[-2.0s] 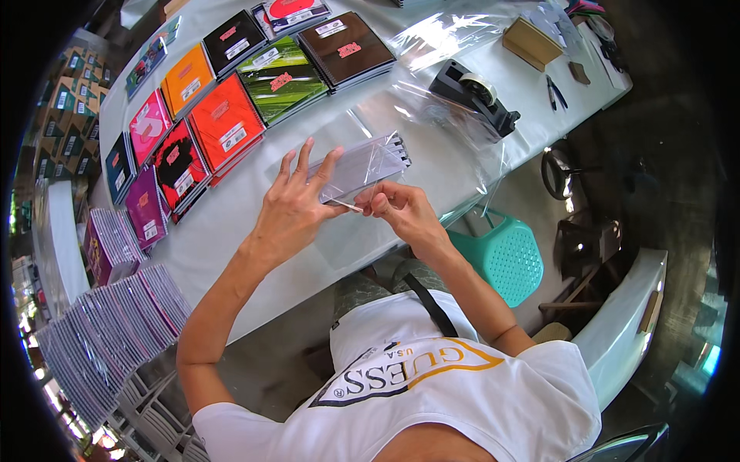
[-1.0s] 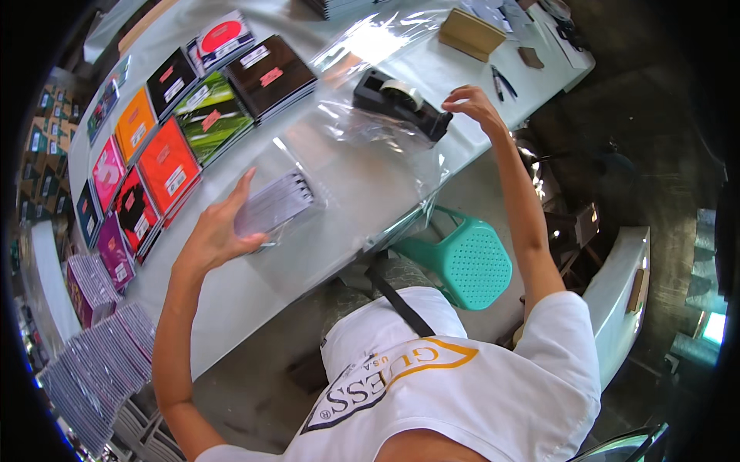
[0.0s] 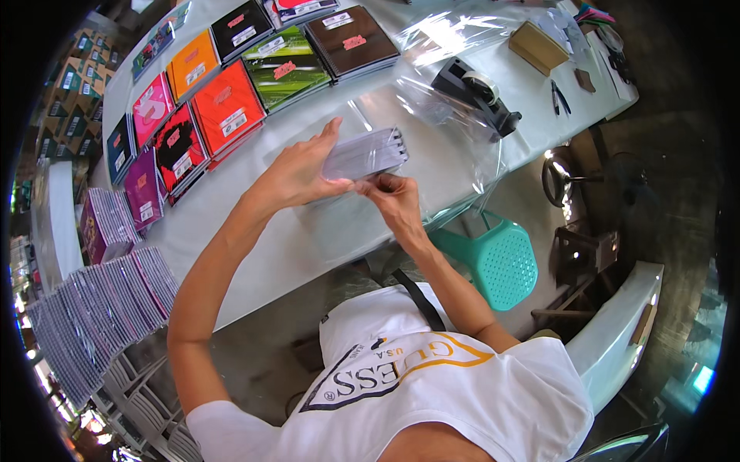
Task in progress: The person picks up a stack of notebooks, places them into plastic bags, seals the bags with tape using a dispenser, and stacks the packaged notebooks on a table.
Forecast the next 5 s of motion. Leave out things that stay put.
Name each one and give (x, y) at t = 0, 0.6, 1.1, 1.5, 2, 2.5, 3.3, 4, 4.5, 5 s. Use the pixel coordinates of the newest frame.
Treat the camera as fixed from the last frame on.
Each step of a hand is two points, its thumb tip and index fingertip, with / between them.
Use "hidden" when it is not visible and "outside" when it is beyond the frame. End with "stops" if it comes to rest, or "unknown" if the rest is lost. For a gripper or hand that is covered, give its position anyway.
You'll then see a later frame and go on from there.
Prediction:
wrapped purple notebook bundle: (364, 155) (361, 222) (95, 217) (83, 219) (83, 225) stops
clear plastic wrapping sheet: (445, 129) (445, 129) (445, 129) (441, 139) (436, 152) (431, 159) (332, 190) (338, 179) (345, 171) (354, 169)
black tape dispenser: (475, 98) (475, 98) (475, 98) (475, 98) (475, 98) (475, 98) (475, 98) (475, 98) (475, 98) (450, 97)
left hand: (346, 189)/(335, 117) (309, 239)/(326, 220) (204, 338)/(196, 325) (254, 293)/(231, 277) (312, 205)/(288, 180) (313, 222)/(289, 201) (252, 204)/(240, 183) (247, 204)/(235, 187) (415, 165)/(420, 139) (419, 170)/(436, 156)
right hand: (354, 188)/(361, 196) (393, 217)/(390, 213) (106, 199)/(111, 193) (87, 209)/(97, 190) (340, 189)/(338, 176) (372, 187)/(369, 160) (397, 157)/(392, 130) (422, 170)/(434, 172) (479, 156)/(492, 148) (449, 134)/(480, 125)

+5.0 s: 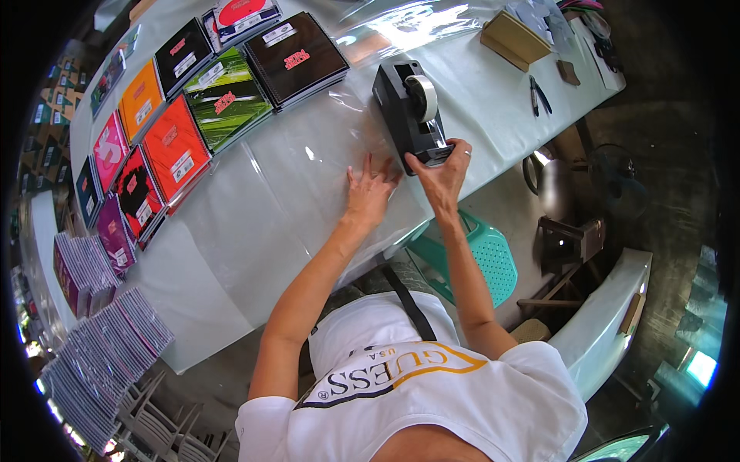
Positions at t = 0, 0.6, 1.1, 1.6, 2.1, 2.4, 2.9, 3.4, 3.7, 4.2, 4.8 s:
clear plastic wrapping sheet: (318, 187) (314, 188) (316, 186) (319, 187) (284, 215) stops
black tape dispenser: (412, 113) (406, 115) (405, 115) (396, 119) stops
purple spiral notebook: (114, 234) (114, 234) (114, 234) (114, 234) (102, 252) (99, 289) (108, 343) (108, 343) (108, 343) (108, 343) hidden
red and black spiral notebook: (138, 193) (138, 193) (138, 193) (138, 193) (138, 193) (138, 193) (135, 191) (132, 245) (149, 300) (186, 302) (158, 299)
red-orange spiral notebook: (176, 147) (176, 147) (176, 147) (176, 147) (176, 147) (176, 147) (176, 147) (176, 147) (182, 145) (159, 284) (163, 280)
green patterned spiral notebook: (227, 99) (227, 99) (227, 99) (227, 99) (227, 99) (227, 99) (227, 99) (227, 99) (227, 99) (227, 99) (248, 88)
left hand: (381, 193)/(400, 175) (391, 193)/(396, 181) (394, 201)/(396, 173) (396, 233)/(402, 221) (205, 311)/(187, 298) (170, 331)/(152, 322) (135, 232)/(119, 222) (136, 260)/(136, 253) (138, 314)/(137, 295) (171, 276)/(160, 268) (180, 217)/(182, 198)
right hand: (411, 156)/(447, 143) (401, 161)/(433, 152) (400, 160)/(433, 149) (386, 156)/(416, 133) (144, 254)/(128, 251) (155, 252)/(141, 254) (176, 217)/(153, 207) (171, 230)/(160, 225) (210, 167)/(190, 158) (205, 293)/(180, 289) (273, 121)/(255, 111)

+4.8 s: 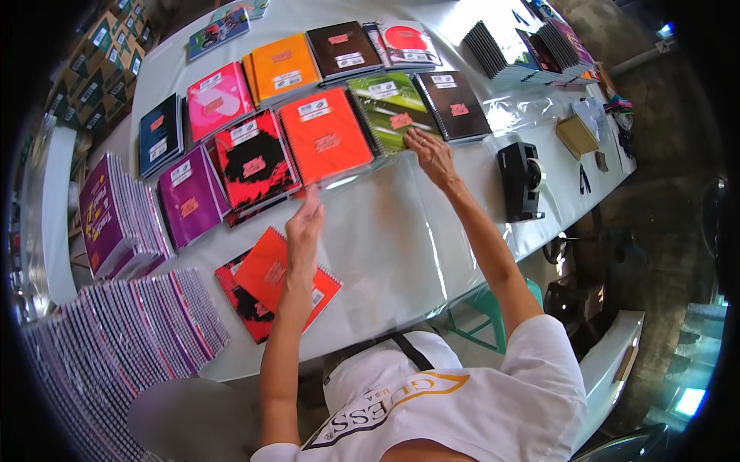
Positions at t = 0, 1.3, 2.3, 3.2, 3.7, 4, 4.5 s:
green patterned spiral notebook: (395, 113) (253, 288) (253, 288) hidden hidden hidden hidden
black spiral notebook: (453, 105) (303, 277) (280, 315) (280, 315) (280, 315) (280, 315) hidden
black spiral notebook: (343, 49) (343, 49) (399, 99) (260, 288) (237, 296) (237, 296) hidden
white notebook with red circle: (407, 43) (407, 43) (407, 43) (283, 224) (261, 286) stops
pink spiral notebook: (219, 99) (219, 99) (219, 99) (219, 99) (219, 99) (206, 115) (219, 241)
yellow-orange spiral notebook: (283, 67) (283, 67) (283, 67) (283, 67) (283, 67) (266, 72) (294, 91)
left hand: (318, 206)/(315, 189) (232, 314)/(233, 295) (335, 123)/(372, 116) (246, 308)/(226, 295) (238, 188)/(198, 168) (197, 132)/(165, 125) (211, 289)/(175, 284)
right hand: (415, 150)/(405, 135) (308, 241)/(303, 203) (405, 60)/(394, 63) (332, 207)/(334, 195) (304, 80)/(321, 65) (284, 85)/(303, 62) (331, 105)/(332, 90)

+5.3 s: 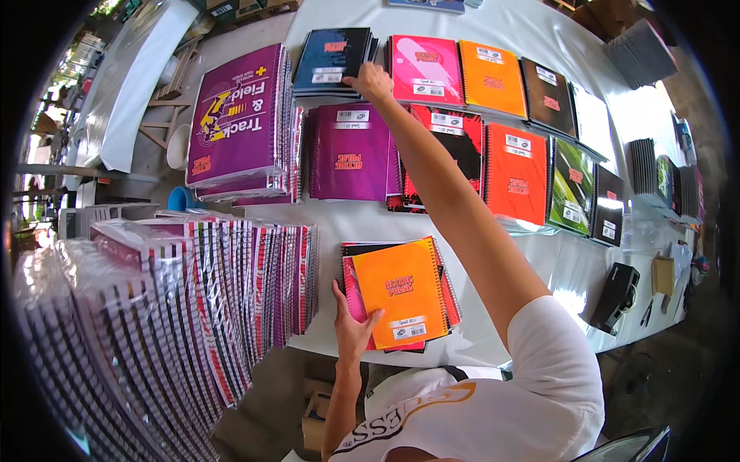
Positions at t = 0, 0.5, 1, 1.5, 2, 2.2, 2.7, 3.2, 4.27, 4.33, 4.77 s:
yellow-orange spiral notebook: (400, 292) (396, 295) (432, 279) (413, 311) hidden hidden hidden hidden hidden hidden hidden
dark blue spiral notebook: (332, 60) (412, 232) (391, 306) (378, 330) (396, 354) (393, 362) (400, 350) (397, 334) (554, 317) (553, 314) (542, 304)
left hand: (380, 309)/(335, 282) (322, 299)/(333, 274) (367, 304)/(343, 272) (347, 314)/(332, 273) (378, 366)/(340, 294) (374, 374)/(337, 291) (386, 353)/(356, 285) (360, 326)/(355, 293) (531, 293)/(527, 280) (532, 291)/(527, 281) (517, 281)/(508, 266)
right hand: (339, 73)/(362, 77) (388, 173)/(363, 177) (431, 276)/(438, 281) (401, 339)/(407, 304) (408, 348)/(446, 287) (408, 360)/(441, 294) (412, 345)/(441, 294) (415, 336)/(437, 290) (561, 314)/(553, 299) (561, 311)/(552, 297) (550, 306)/(545, 295)

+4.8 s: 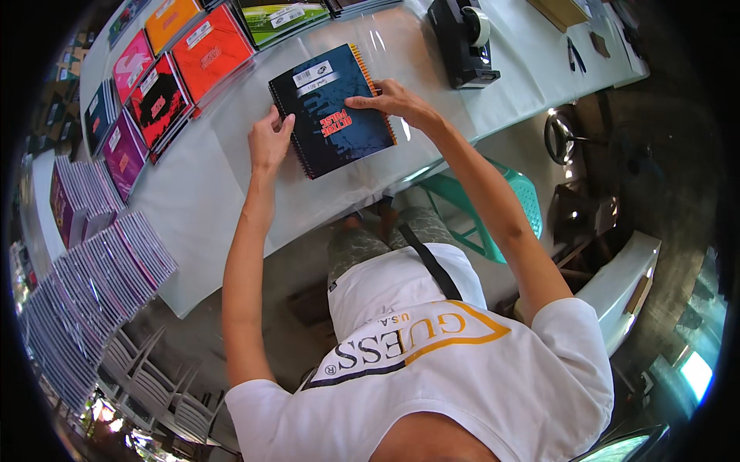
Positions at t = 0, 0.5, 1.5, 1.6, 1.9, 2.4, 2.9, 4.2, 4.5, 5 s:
clear plastic wrapping sheet: (358, 115) (377, 107) (395, 105) (390, 104) (350, 122) (338, 113) (342, 117) (327, 114) (313, 123) (335, 119)
left hand: (292, 113)/(282, 108) (433, 150)/(431, 112) (412, 159)/(406, 132) (408, 162)/(401, 135) (335, 144)/(280, 129) (347, 143)/(280, 132) (348, 145)/(283, 131) (323, 127)/(271, 113) (223, 141)/(176, 132) (317, 122)/(339, 112)
right hand: (347, 106)/(361, 101) (475, 133)/(487, 136) (459, 100)/(458, 76) (444, 110)/(435, 85) (357, 145)/(337, 120) (304, 35)/(276, 48) (449, 213)/(430, 216) (319, 134)/(336, 109) (327, 133)/(331, 122) (336, 136)/(336, 123)

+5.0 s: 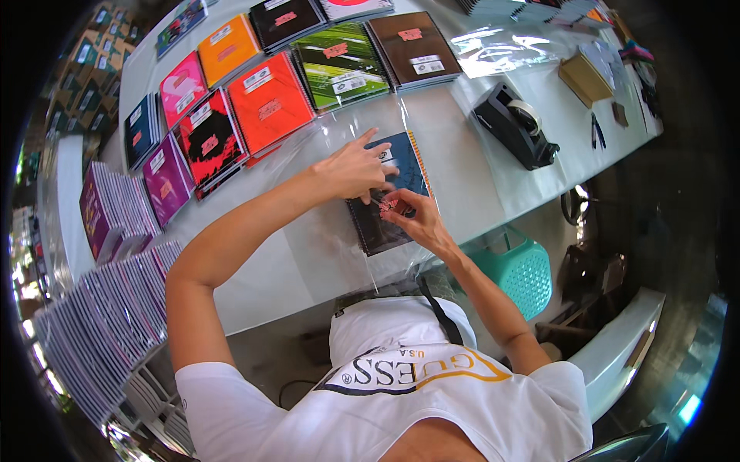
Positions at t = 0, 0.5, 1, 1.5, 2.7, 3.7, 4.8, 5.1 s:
clear plastic wrapping sheet: (379, 191) (382, 193) (382, 191) (385, 191) (386, 193) (385, 194) (402, 213) (395, 206)
dark blue spiral notebook: (387, 194) (387, 193) (383, 194) (383, 192) (385, 193) (383, 189) (403, 227) (397, 215)
left hand: (368, 198)/(389, 191) (373, 197)/(392, 188) (384, 192)/(401, 184) (380, 184)/(408, 124) (378, 177)/(410, 115) (371, 281)/(352, 264) (386, 243)/(346, 177) (368, 263)/(323, 190)
right hand: (385, 216)/(386, 202) (425, 211)/(407, 198) (418, 219)/(391, 213) (430, 224)/(401, 216) (386, 194)/(401, 189) (438, 256)/(433, 248) (436, 240)/(446, 167) (454, 247)/(468, 164)

